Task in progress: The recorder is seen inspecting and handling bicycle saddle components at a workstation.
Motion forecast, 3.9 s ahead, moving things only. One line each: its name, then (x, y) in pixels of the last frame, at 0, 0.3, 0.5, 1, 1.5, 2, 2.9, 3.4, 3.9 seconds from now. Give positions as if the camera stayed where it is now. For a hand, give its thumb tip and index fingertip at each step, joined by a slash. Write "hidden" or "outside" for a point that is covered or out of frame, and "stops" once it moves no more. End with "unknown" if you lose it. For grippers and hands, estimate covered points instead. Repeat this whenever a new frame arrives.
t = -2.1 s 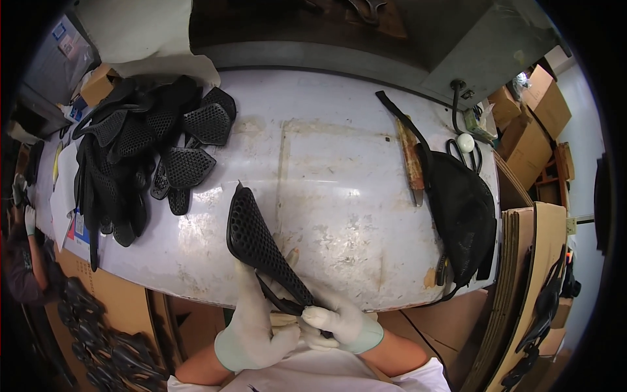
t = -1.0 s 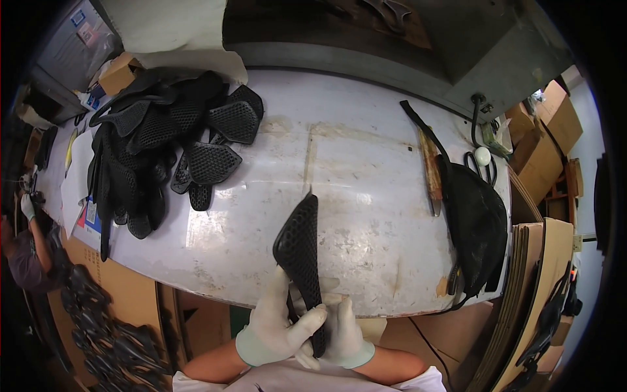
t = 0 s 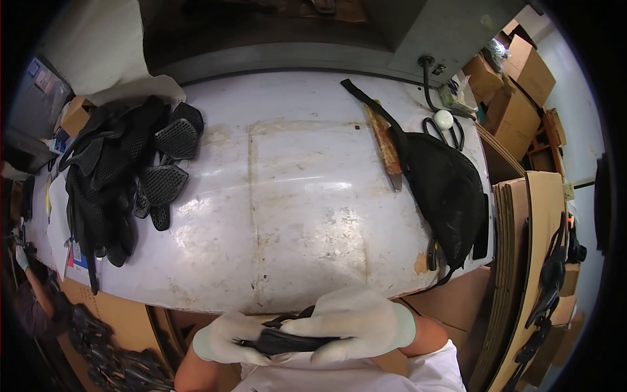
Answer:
black lattice bicycle saddle: (284, 338) (287, 313) (282, 295) (288, 295) (289, 296) (286, 297) (279, 294) (281, 300) (239, 315)
left hand: (265, 365)/(278, 338) (284, 367)/(284, 334) (301, 345)/(293, 305) (304, 344)/(302, 302) (307, 340)/(301, 308) (306, 339)/(299, 312) (301, 342)/(290, 309) (296, 340)/(300, 314) (260, 353)/(194, 274)
right hand: (310, 351)/(297, 330) (313, 347)/(304, 317) (299, 330)/(306, 292) (301, 326)/(320, 296) (310, 330)/(319, 299) (313, 327)/(317, 305) (304, 324)/(308, 304) (308, 340)/(311, 311) (284, 334)/(300, 315)

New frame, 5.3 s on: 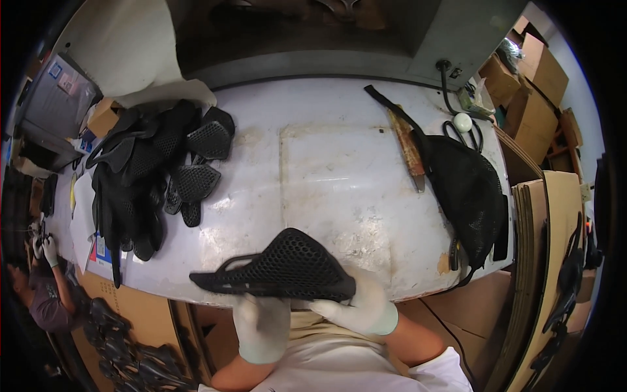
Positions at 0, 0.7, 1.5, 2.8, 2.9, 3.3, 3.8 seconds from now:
black lattice bicycle saddle: (279, 272) (326, 341) (320, 348) (334, 323) (337, 324) stops
left hand: (244, 298)/(243, 263) (313, 339)/(304, 329) (286, 338)/(284, 325) (331, 335)/(331, 295) (334, 335)/(333, 297) (336, 332)/(331, 295) (340, 334)/(338, 300)
right hand: (313, 308)/(315, 272) (334, 345)/(330, 325) (361, 349)/(325, 329) (353, 322)/(350, 289) (354, 323)/(354, 292) (351, 318)/(358, 295) (356, 323)/(359, 295)

